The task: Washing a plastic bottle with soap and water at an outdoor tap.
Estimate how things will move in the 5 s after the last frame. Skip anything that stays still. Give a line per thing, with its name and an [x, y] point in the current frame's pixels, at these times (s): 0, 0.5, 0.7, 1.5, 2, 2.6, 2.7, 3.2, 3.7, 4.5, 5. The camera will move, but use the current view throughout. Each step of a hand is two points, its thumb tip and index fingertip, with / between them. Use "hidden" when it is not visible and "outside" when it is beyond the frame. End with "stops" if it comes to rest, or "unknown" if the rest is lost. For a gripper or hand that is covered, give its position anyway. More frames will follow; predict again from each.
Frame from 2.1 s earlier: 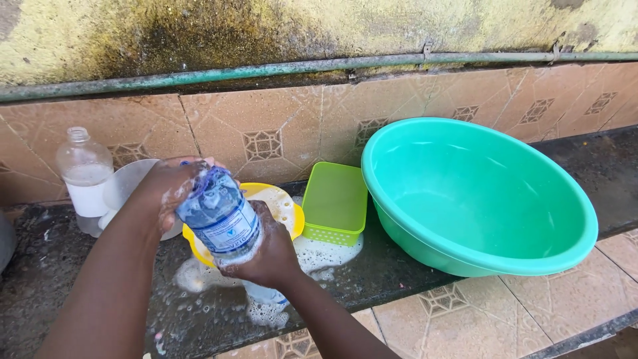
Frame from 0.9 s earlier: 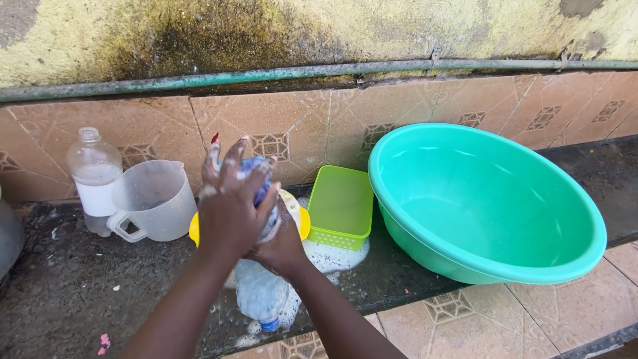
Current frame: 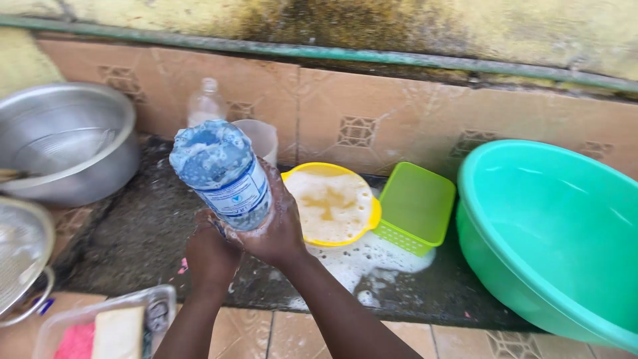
blue-labelled plastic bottle: [235, 194] [110, 225] [218, 189] [339, 138] [346, 91] [346, 103] [345, 108] [345, 121] [344, 124] [341, 135] [334, 142]
purple-blue scrubbing cloth: [195, 286] [112, 350] hidden hidden hidden hidden hidden hidden hidden hidden hidden
left hand: [238, 234]/[216, 219] [105, 306]/[95, 308] [159, 227]/[159, 245] [377, 24]/[350, 31] outside outside outside outside outside outside outside
right hand: [214, 220]/[250, 157] [96, 272]/[129, 195] [192, 202]/[236, 173] [312, 108]/[365, 73] [314, 49]/[354, 16] [318, 64]/[350, 37] [318, 68]/[348, 42] [318, 89]/[360, 59] [319, 92]/[356, 62] [320, 104]/[356, 76] [314, 112]/[359, 90]

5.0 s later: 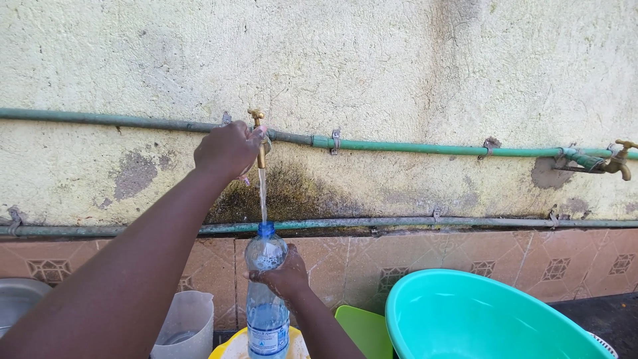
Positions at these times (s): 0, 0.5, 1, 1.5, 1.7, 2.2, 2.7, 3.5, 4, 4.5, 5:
blue-labelled plastic bottle: [267, 296] [272, 315] [284, 325] [273, 326] [275, 323] [273, 319] [254, 334] [282, 289] [256, 338] outside outside
left hand: [263, 135]/[247, 144] [273, 233]/[276, 241] [279, 254]/[278, 264] [285, 272]/[285, 267] [286, 271]/[283, 268] [287, 262]/[281, 261] [279, 265]/[273, 271] [281, 235]/[276, 242] [283, 263]/[276, 265] [270, 303]/[268, 304] [277, 324]/[256, 314]
right hand: [247, 275]/[283, 248] [254, 311]/[279, 281] [266, 313]/[292, 281] [256, 314]/[283, 282] [255, 312]/[280, 281] [253, 310]/[270, 285] [287, 294]/[261, 298] [302, 291]/[282, 280] [279, 302]/[254, 310] [265, 335]/[246, 346] [274, 352]/outside

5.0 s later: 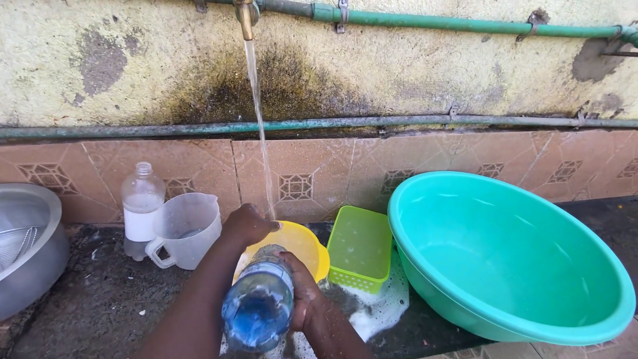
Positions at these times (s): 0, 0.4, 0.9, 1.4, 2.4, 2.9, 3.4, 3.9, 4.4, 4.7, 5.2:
blue-labelled plastic bottle: [261, 297] [294, 292] [285, 252] [281, 225] [281, 214] [281, 217] [281, 220] [279, 221] [277, 216] [284, 234] [275, 227]
left hand: [279, 226]/[257, 218] [302, 229]/[286, 219] [278, 186]/[276, 183] [285, 167]/[276, 173] [286, 161]/[280, 165] [288, 163]/[281, 168] [288, 166]/[281, 171] [286, 169]/[279, 172] [286, 160]/[278, 164] [277, 152]/[270, 156] [276, 141]/[275, 147]
right hand: [276, 251]/[254, 263] [280, 264]/[289, 257] [265, 243]/[282, 213] [259, 222]/[287, 189] [262, 212]/[286, 181] [261, 214]/[285, 185] [260, 217]/[285, 186] [256, 219]/[282, 187] [256, 209]/[279, 181] [270, 207]/[277, 188] [263, 215]/[274, 190]

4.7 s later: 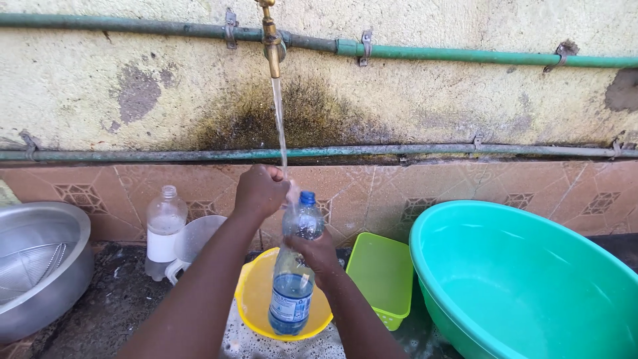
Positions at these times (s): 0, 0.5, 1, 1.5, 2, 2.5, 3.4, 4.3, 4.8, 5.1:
blue-labelled plastic bottle: [296, 269] [288, 262] [291, 254] [291, 276] [227, 237] [236, 281] outside [272, 299] [311, 225] [317, 220]
left hand: [293, 185]/[286, 188] [293, 175]/[291, 180] [295, 167]/[294, 174] [297, 185]/[283, 189] [222, 159]/[212, 163] [240, 195]/[236, 192] [261, 249]/[254, 241] [298, 198]/[296, 205] [307, 163]/[305, 170] [300, 160]/[303, 168]
right hand: [283, 240]/[291, 219] [276, 249]/[288, 222] [277, 239]/[294, 216] [263, 249]/[290, 218] [180, 230]/[218, 200] [197, 266]/[233, 222] [216, 323]/[254, 279] [308, 255]/[285, 262] [335, 228]/[323, 215] [349, 228]/[328, 219]

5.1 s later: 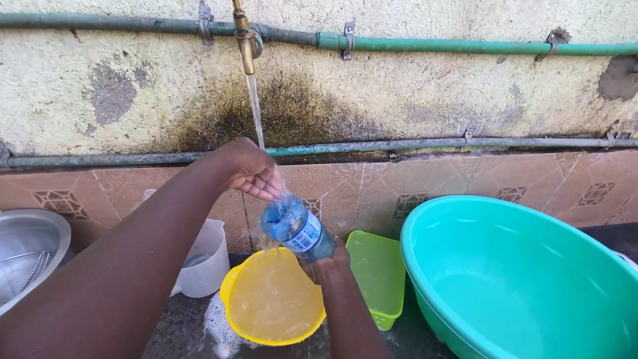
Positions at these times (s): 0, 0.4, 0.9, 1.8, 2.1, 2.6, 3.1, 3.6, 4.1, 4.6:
blue-labelled plastic bottle: [298, 229] [275, 288] [279, 262] [316, 249] [285, 260] [307, 294] [263, 343] [282, 267] [278, 256] [276, 261]
left hand: [274, 171]/[278, 178] [285, 185]/[284, 189] [287, 204]/[284, 210] [284, 180]/[286, 189] [281, 186]/[281, 196] [274, 214]/[274, 220] [271, 217]/[266, 217] [287, 209]/[270, 204] [278, 207]/[267, 200] [277, 212]/[265, 206]
right hand: [332, 236]/[310, 228] [307, 247]/[290, 259] [311, 233]/[290, 236] [307, 236]/[272, 261] [300, 245]/[272, 263] [303, 275]/[268, 296] [260, 288]/[255, 295] [263, 252]/[292, 223] [260, 255]/[287, 219] [258, 260]/[285, 224]

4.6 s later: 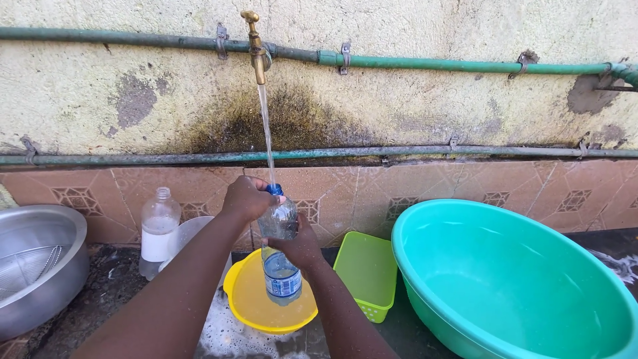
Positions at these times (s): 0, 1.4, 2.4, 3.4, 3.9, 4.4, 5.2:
blue-labelled plastic bottle: [280, 246] [278, 252] [265, 268] [219, 256] [250, 340] [273, 297] [279, 218]
left hand: [281, 202]/[271, 197] [269, 175]/[269, 178] [271, 196]/[260, 195] [222, 168]/[219, 172] [252, 232]/[248, 231] [284, 206]/[282, 211] [291, 164]/[288, 169]
right hand: [264, 243]/[288, 215] [258, 241]/[284, 213] [240, 246]/[255, 226] [179, 237]/[215, 201] [218, 303]/[231, 269] [290, 243]/[270, 249] [311, 223]/[293, 220]

